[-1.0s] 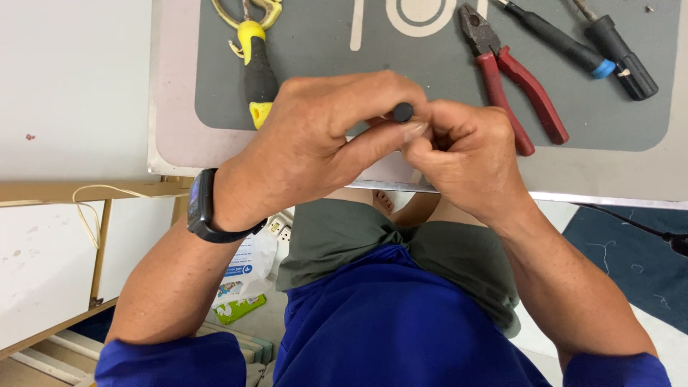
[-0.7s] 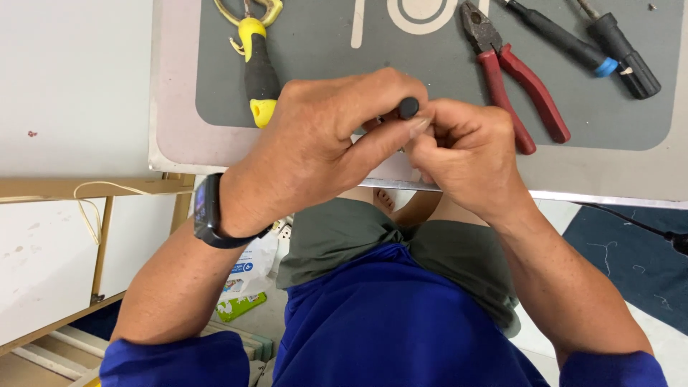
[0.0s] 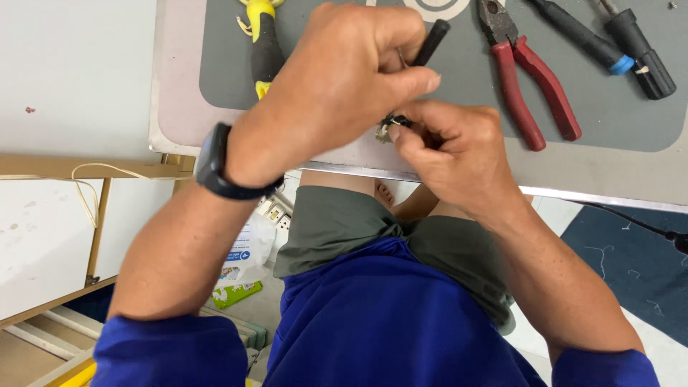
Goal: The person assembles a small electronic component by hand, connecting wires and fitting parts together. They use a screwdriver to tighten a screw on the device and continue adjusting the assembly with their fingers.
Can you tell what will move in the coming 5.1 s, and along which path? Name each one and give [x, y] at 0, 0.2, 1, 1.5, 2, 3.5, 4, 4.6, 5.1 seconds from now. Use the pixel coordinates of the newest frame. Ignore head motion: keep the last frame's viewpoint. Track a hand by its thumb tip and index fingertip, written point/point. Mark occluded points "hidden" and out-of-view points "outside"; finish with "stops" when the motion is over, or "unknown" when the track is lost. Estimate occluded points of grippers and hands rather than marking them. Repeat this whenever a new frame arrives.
small black screwdriver: [424, 56] [417, 47] [423, 46] [438, 60] [426, 51] [402, 77] [360, 101] [365, 72] [376, 73]
small metal and black electronic component: [391, 127] [389, 127] [387, 128] [389, 131] [389, 130] [398, 140] [396, 126] [390, 129] [420, 111]
left hand: [422, 78]/[370, 65] [435, 58]/[396, 69] [440, 60]/[387, 70] [443, 72]/[391, 70] [434, 70]/[385, 74] [419, 81]/[371, 103] [391, 96]/[379, 108] [394, 64]/[368, 90] [404, 65]/[400, 81]
right hand: [406, 128]/[396, 126] [403, 129]/[401, 135] [401, 131]/[400, 137] [402, 133]/[406, 142] [397, 133]/[398, 138] [400, 128]/[416, 150] [401, 114]/[404, 130] [398, 117]/[399, 138] [429, 101]/[424, 118]

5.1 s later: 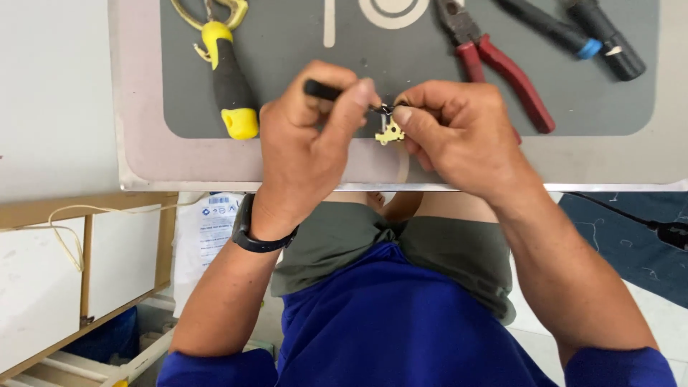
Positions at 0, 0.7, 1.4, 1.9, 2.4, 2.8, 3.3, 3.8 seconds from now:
small black screwdriver: [338, 96] [356, 72] [404, 79] [406, 79] [409, 68] [383, 93] [330, 135] [335, 113]
small metal and black electronic component: [390, 123] [390, 125] [395, 134] [394, 135] [389, 140] [391, 145] [376, 142] [388, 114]
left hand: [364, 85]/[363, 100] [388, 70]/[371, 85] [437, 88]/[410, 103] [440, 88]/[378, 110] [395, 83]/[386, 95] [403, 95]/[365, 108] [358, 127]/[347, 143] [361, 112]/[319, 136]
right hand: [398, 111]/[396, 129] [397, 115]/[411, 134] [399, 123]/[424, 151] [394, 114]/[406, 143] [392, 121]/[404, 147] [392, 121]/[399, 143] [386, 133]/[386, 140] [403, 112]/[399, 123]

